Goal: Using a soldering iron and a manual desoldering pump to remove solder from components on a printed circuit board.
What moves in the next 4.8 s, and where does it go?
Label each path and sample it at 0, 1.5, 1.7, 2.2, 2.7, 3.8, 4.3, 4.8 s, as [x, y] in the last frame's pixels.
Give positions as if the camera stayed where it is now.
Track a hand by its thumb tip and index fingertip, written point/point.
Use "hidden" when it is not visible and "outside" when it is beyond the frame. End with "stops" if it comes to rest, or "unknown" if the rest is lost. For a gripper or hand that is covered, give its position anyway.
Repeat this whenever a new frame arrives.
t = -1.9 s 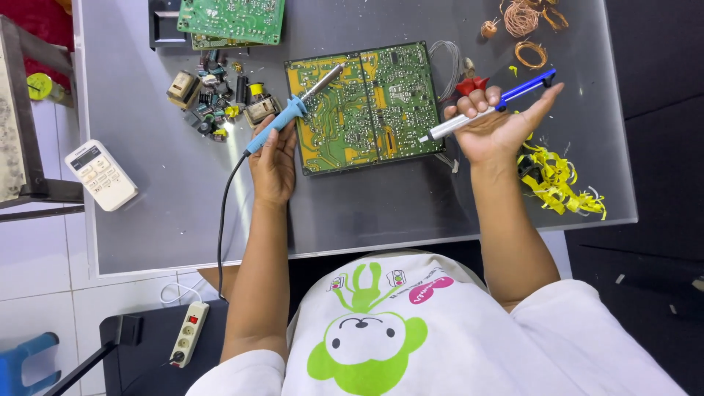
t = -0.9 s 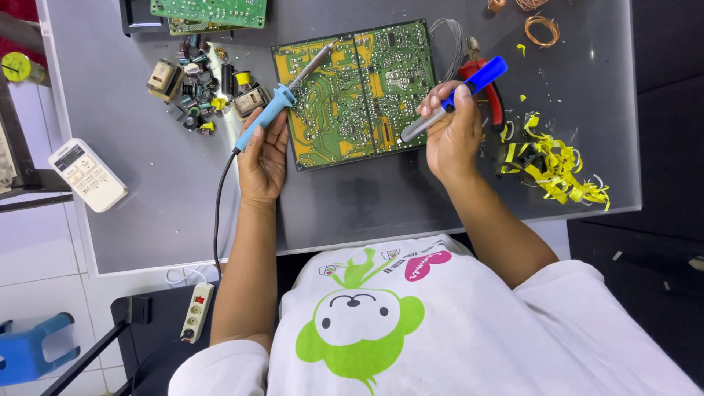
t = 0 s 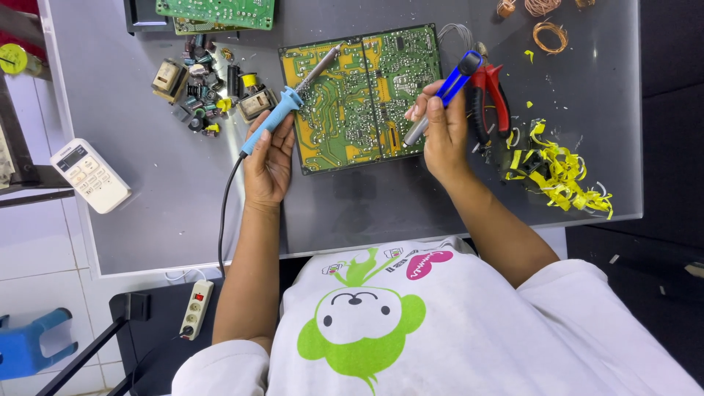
blue and silver desoldering pump: [442, 98] [451, 46] [446, 43] [441, 45] [409, 53] [476, 40] [427, 39] [410, 40]
right hand: [436, 99]/[427, 89] [463, 30]/[446, 38] [457, 29]/[439, 38] [448, 33]/[431, 42] [400, 59]/[388, 46] [539, 5]/[477, 35] [434, 20]/[421, 32] [411, 33]/[396, 34]

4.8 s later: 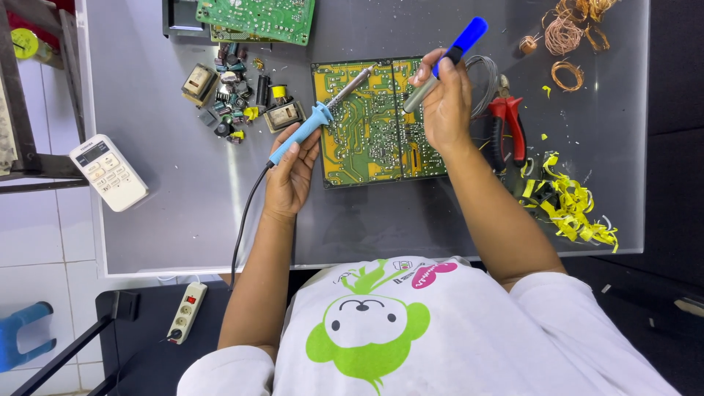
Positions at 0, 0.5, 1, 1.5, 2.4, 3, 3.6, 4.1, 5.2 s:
light blue soldering iron: [320, 116] [320, 118] [321, 119] [322, 118] [325, 118] [338, 129] [338, 129] [338, 129] [482, 71]
blue and silver desoldering pump: [442, 68] [465, 72] [491, 85] [459, 75] [430, 78] [427, 95] [373, 155] [272, 150] [236, 133]
left hand: [296, 146]/[297, 126] [295, 145]/[296, 127] [295, 146]/[296, 127] [297, 146]/[298, 127] [300, 154]/[295, 134] [343, 205]/[329, 181] [375, 169]/[373, 142] [293, 156]/[269, 132] [248, 131]/[223, 96]
right hand: [444, 62]/[429, 62] [480, 58]/[465, 56] [562, 63]/[488, 82] [467, 58]/[452, 65] [419, 77]/[412, 65] [410, 107]/[407, 90] [363, 164]/[363, 138] [341, 162]/[324, 140] [585, 76]/[568, 62]

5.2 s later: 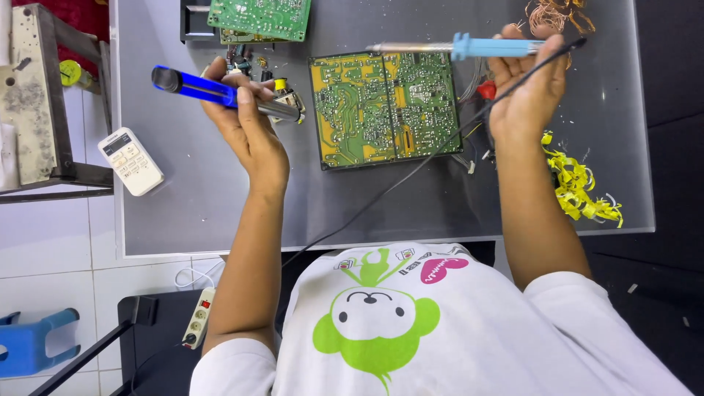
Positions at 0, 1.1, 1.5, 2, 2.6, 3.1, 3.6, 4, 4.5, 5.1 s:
light blue soldering iron: [461, 47] [444, 114] [438, 112] [443, 115] [441, 123] stops
blue and silver desoldering pump: [231, 97] [307, 95] [306, 94] [312, 92] [330, 83] [317, 86] [296, 73] [306, 79] [351, 79] [294, 79]
left hand: [241, 93]/[220, 64] [313, 85]/[310, 78] [316, 84]/[312, 75] [320, 83]/[317, 72] [344, 78]/[345, 66] [290, 77]/[339, 88] [288, 59]/[289, 39] [299, 69]/[302, 49] [354, 88]/[350, 57] [278, 59]/[303, 54]
right hand: [555, 40]/[540, 32] [493, 125]/[496, 114] [487, 124]/[484, 107] [533, 123]/[493, 118] [495, 135]/[488, 126] stops

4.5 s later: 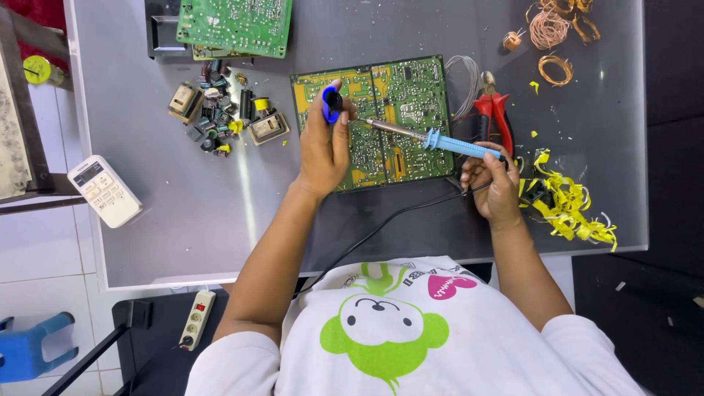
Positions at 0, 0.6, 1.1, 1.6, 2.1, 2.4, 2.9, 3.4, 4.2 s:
blue and silver desoldering pump: [334, 107] [272, 110] [274, 100] [286, 98] [303, 99] [260, 118] [254, 106] [281, 98] [270, 113]
left hand: [339, 116]/[333, 84] [252, 90]/[280, 82] [265, 89]/[265, 65] [282, 89]/[280, 66] [318, 97]/[308, 70] [219, 122]/[286, 110] [239, 95]/[241, 70] [269, 90]/[274, 67] [234, 105]/[295, 115]

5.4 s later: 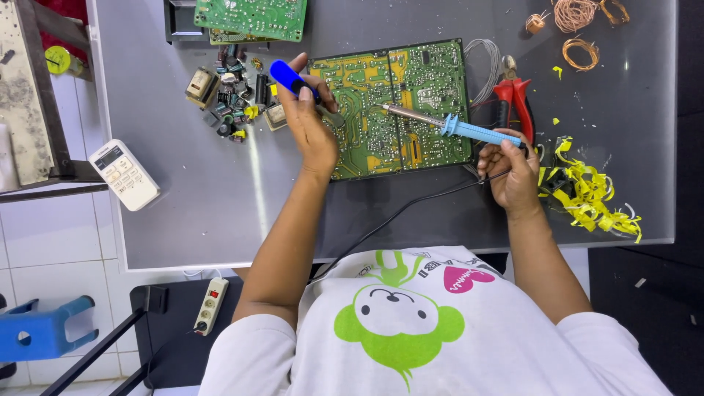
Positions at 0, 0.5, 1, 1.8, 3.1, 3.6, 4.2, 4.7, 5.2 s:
blue and silver desoldering pump: [308, 95] [327, 89] [286, 101] [283, 105] [303, 115] [299, 98] [315, 90] [342, 88] [303, 108]
left hand: [304, 89]/[303, 60] [340, 95]/[332, 65] [246, 104]/[307, 98] [272, 96]/[279, 74] [271, 110]/[324, 118] [284, 87]/[296, 73] [307, 84]/[315, 62] [356, 90]/[347, 64] [262, 107]/[328, 114]

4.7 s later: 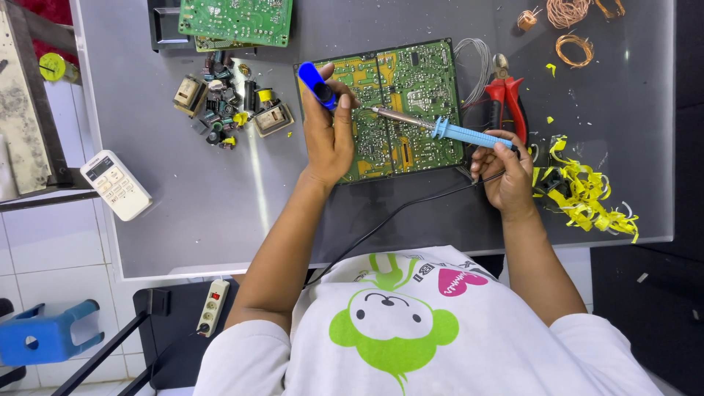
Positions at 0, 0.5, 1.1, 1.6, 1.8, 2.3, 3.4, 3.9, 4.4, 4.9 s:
light blue soldering iron: [442, 129] [441, 126] [443, 125] [442, 128] [442, 127] [442, 127] [441, 126] [441, 127] [443, 127] [446, 111]
blue and silver desoldering pump: [327, 96] [288, 118] [292, 124] [299, 106] [302, 103] [347, 103] [291, 116] [305, 108] [321, 102] [280, 107]
left hand: [341, 97]/[332, 71] [245, 118]/[314, 123] [278, 110]/[291, 87] [301, 100]/[297, 75] [304, 98]/[302, 73] [356, 107]/[351, 76] [278, 110]/[285, 86] [303, 105]/[306, 79] [336, 107]/[322, 74] [290, 108]/[276, 77]
right hand: [496, 143]/[487, 135] [499, 142]/[489, 129] [498, 141]/[489, 129] [494, 143]/[486, 134] [494, 143]/[485, 135] [495, 143]/[486, 134] [494, 142]/[486, 134] [494, 143]/[485, 134] [493, 142]/[487, 134] [506, 131]/[494, 108]

